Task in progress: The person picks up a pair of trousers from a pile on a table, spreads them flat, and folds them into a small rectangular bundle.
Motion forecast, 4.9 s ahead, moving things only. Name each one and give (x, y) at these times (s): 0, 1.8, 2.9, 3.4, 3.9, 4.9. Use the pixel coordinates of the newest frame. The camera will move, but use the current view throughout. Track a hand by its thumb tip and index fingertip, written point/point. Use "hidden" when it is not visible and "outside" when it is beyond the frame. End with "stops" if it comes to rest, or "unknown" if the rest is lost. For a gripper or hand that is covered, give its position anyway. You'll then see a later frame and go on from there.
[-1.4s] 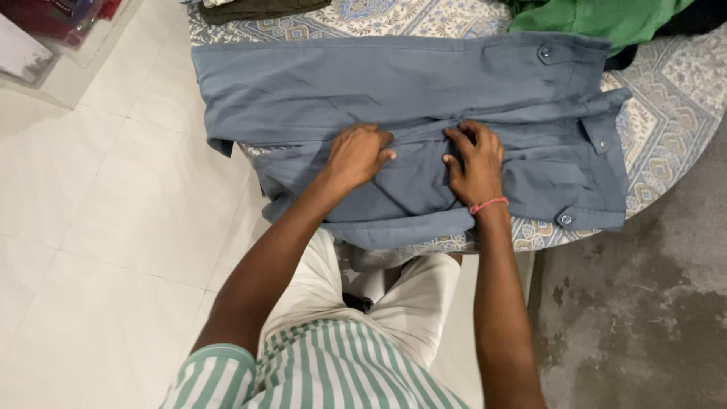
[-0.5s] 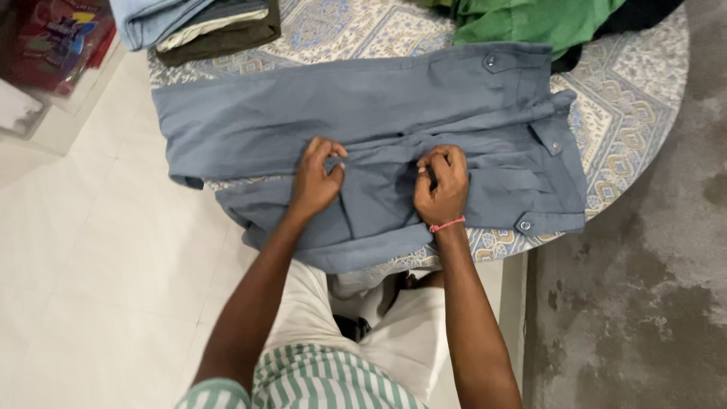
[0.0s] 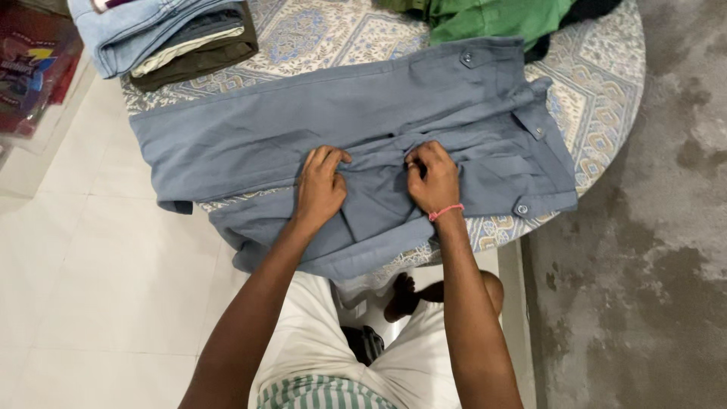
blue-gray trousers: (363, 153) (409, 142) (383, 136) (377, 134) (371, 143) (389, 141)
left hand: (333, 176)/(346, 160) outside (340, 243)/(336, 225) (254, 232)/(209, 196) (205, 181)/(198, 165) (234, 142)/(222, 141)
right hand: (415, 163)/(413, 160) (606, 141)/(624, 136) (590, 144)/(602, 138) (588, 142)/(606, 138) (590, 146)/(601, 150) (607, 142)/(615, 142)

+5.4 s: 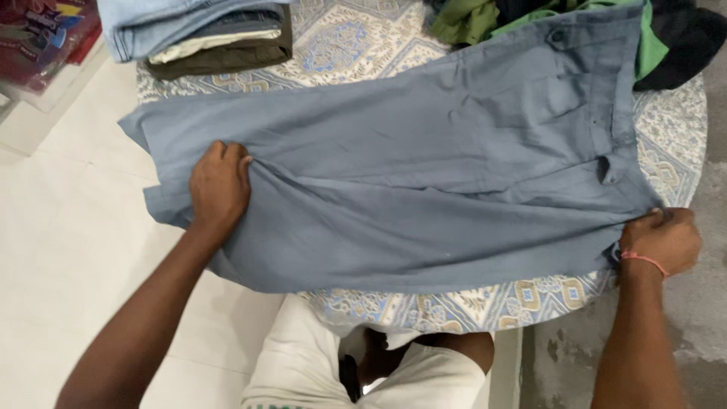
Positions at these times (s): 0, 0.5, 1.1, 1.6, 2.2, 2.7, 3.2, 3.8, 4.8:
blue-gray trousers: (403, 182) (398, 180) (406, 171) (418, 178) (415, 160) (405, 172) (403, 172) (402, 164) (416, 166)
left hand: (249, 156)/(242, 155) (248, 149)/(241, 149) (316, 79)/(304, 64) (346, 54)/(333, 49) (295, 151)/(288, 127) (188, 207)/(177, 204) (189, 208)/(198, 209) (161, 222)/(128, 215) (498, 285)/(500, 277)
right hand: (659, 222)/(661, 224) (653, 226)/(655, 228) (641, 80)/(689, 52) (656, 68)/(682, 48) (505, 206)/(515, 177) (385, 293)/(386, 274) (398, 286)/(390, 270) (430, 281)/(428, 271) (695, 241)/(726, 237)

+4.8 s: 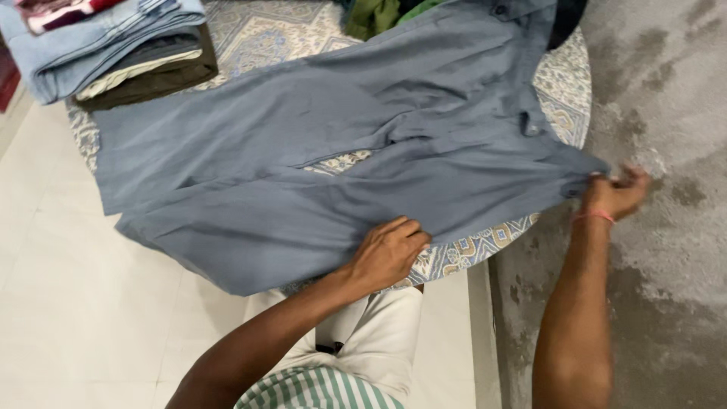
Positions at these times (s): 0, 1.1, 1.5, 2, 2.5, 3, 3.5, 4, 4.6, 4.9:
blue-gray trousers: (346, 153) (356, 160) (359, 161) (364, 161) stops
left hand: (422, 248)/(424, 241) (519, 126)/(522, 99) (518, 130)/(524, 105) (519, 135)/(518, 111) (521, 132)/(519, 111) (521, 133)/(519, 109) (523, 132)/(520, 108) (524, 133)/(521, 110) (516, 133)/(518, 114) (520, 133)/(517, 115)
right hand: (601, 172)/(624, 164) (538, 120)/(559, 88) (552, 99)/(557, 93) (531, 89)/(555, 76) (548, 84)/(552, 80) (534, 86)/(536, 77) (536, 85)/(534, 78) (536, 87)/(536, 82) (538, 97)/(538, 87) (542, 90)/(538, 83)

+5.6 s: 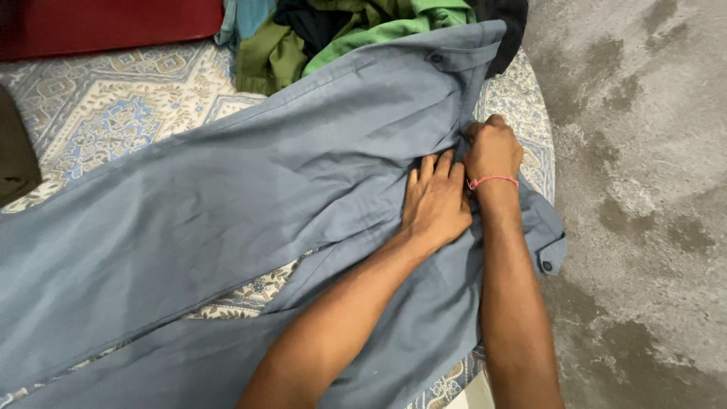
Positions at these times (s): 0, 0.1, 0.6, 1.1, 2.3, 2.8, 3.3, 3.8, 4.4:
blue-gray trousers: (286, 248) (285, 250) (248, 262) (271, 265) (215, 250) (208, 194) (179, 211) (111, 274) (88, 282)
left hand: (460, 198)/(457, 172) (459, 200)/(456, 173) (445, 149)/(444, 118) (440, 107)/(433, 58) (175, 256)/(170, 249) (168, 148)/(157, 147) (157, 193)/(132, 175) outside outside
right hand: (475, 147)/(470, 137) (475, 151)/(466, 139) (537, 242)/(555, 225) (564, 267)/(577, 266) (559, 104)/(558, 87) (400, 40)/outside (294, 254)/(279, 227) (115, 290)/(63, 290) (93, 257)/(54, 262)

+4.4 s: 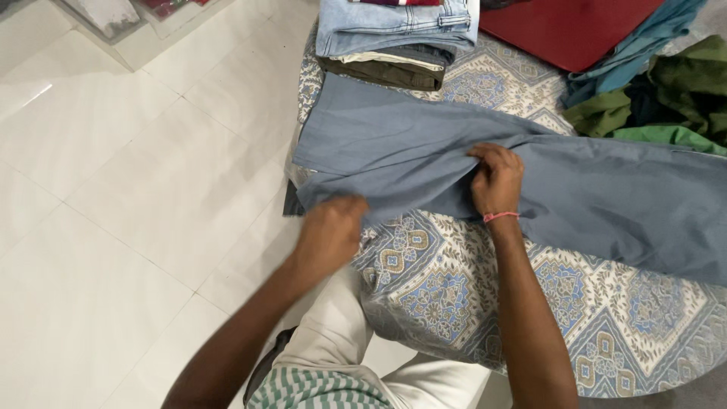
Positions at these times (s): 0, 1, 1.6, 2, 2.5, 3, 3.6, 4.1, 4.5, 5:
blue-gray trousers: (517, 182) (514, 174) (514, 175) (515, 177) (515, 175) (514, 173) (508, 175) (506, 173) (499, 186) (504, 189)
left hand: (354, 220)/(364, 204) (335, 96)/(326, 77) (339, 95)/(326, 91) (337, 100)/(325, 89) (324, 79)/(323, 78) (317, 77)/(310, 76) (314, 122)/(295, 107) (304, 135)/(301, 134) (283, 147)/(289, 142) (299, 121)/(294, 115)
right hand: (486, 168)/(471, 156) (453, 110)/(455, 106) (454, 112)/(453, 106) (457, 111)/(458, 106) (460, 108)/(461, 106) (454, 102)/(452, 97) (326, 179)/(318, 154) (307, 172)/(304, 151) (300, 180)/(290, 162) (298, 197)/(287, 182)

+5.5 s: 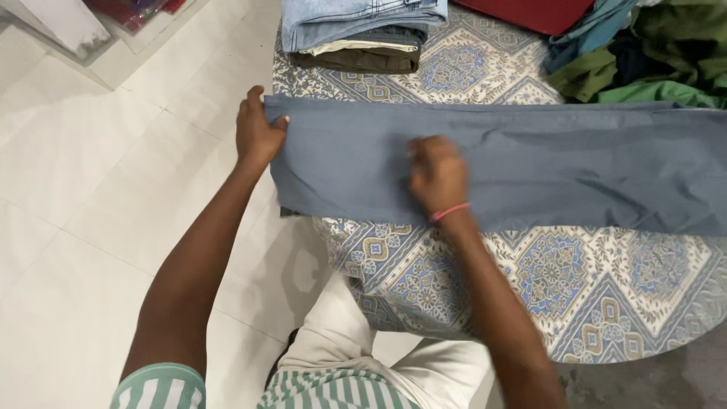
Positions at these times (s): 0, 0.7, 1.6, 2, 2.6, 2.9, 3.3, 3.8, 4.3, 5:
blue-gray trousers: (511, 167) (505, 165) (489, 168) (486, 169) (470, 163) (462, 164) (468, 173) (519, 170) (533, 168) (515, 179)
left hand: (284, 118)/(262, 91) (306, 97)/(306, 97) (265, 153)/(269, 154) (282, 170)/(284, 162) (284, 165)/(263, 147) (277, 167)/(258, 145) (330, 182)/(313, 157) (439, 197)/(440, 170) (454, 207)/(469, 185) (388, 237)/(372, 200)
right hand: (423, 160)/(413, 150) (498, 106)/(495, 107) (424, 185)/(417, 170) (360, 197)/(352, 181) (305, 116)/(274, 104) (275, 112)/(261, 113) (321, 85)/(313, 84) (433, 100)/(431, 100) (465, 126)/(456, 123) (433, 216)/(429, 210)

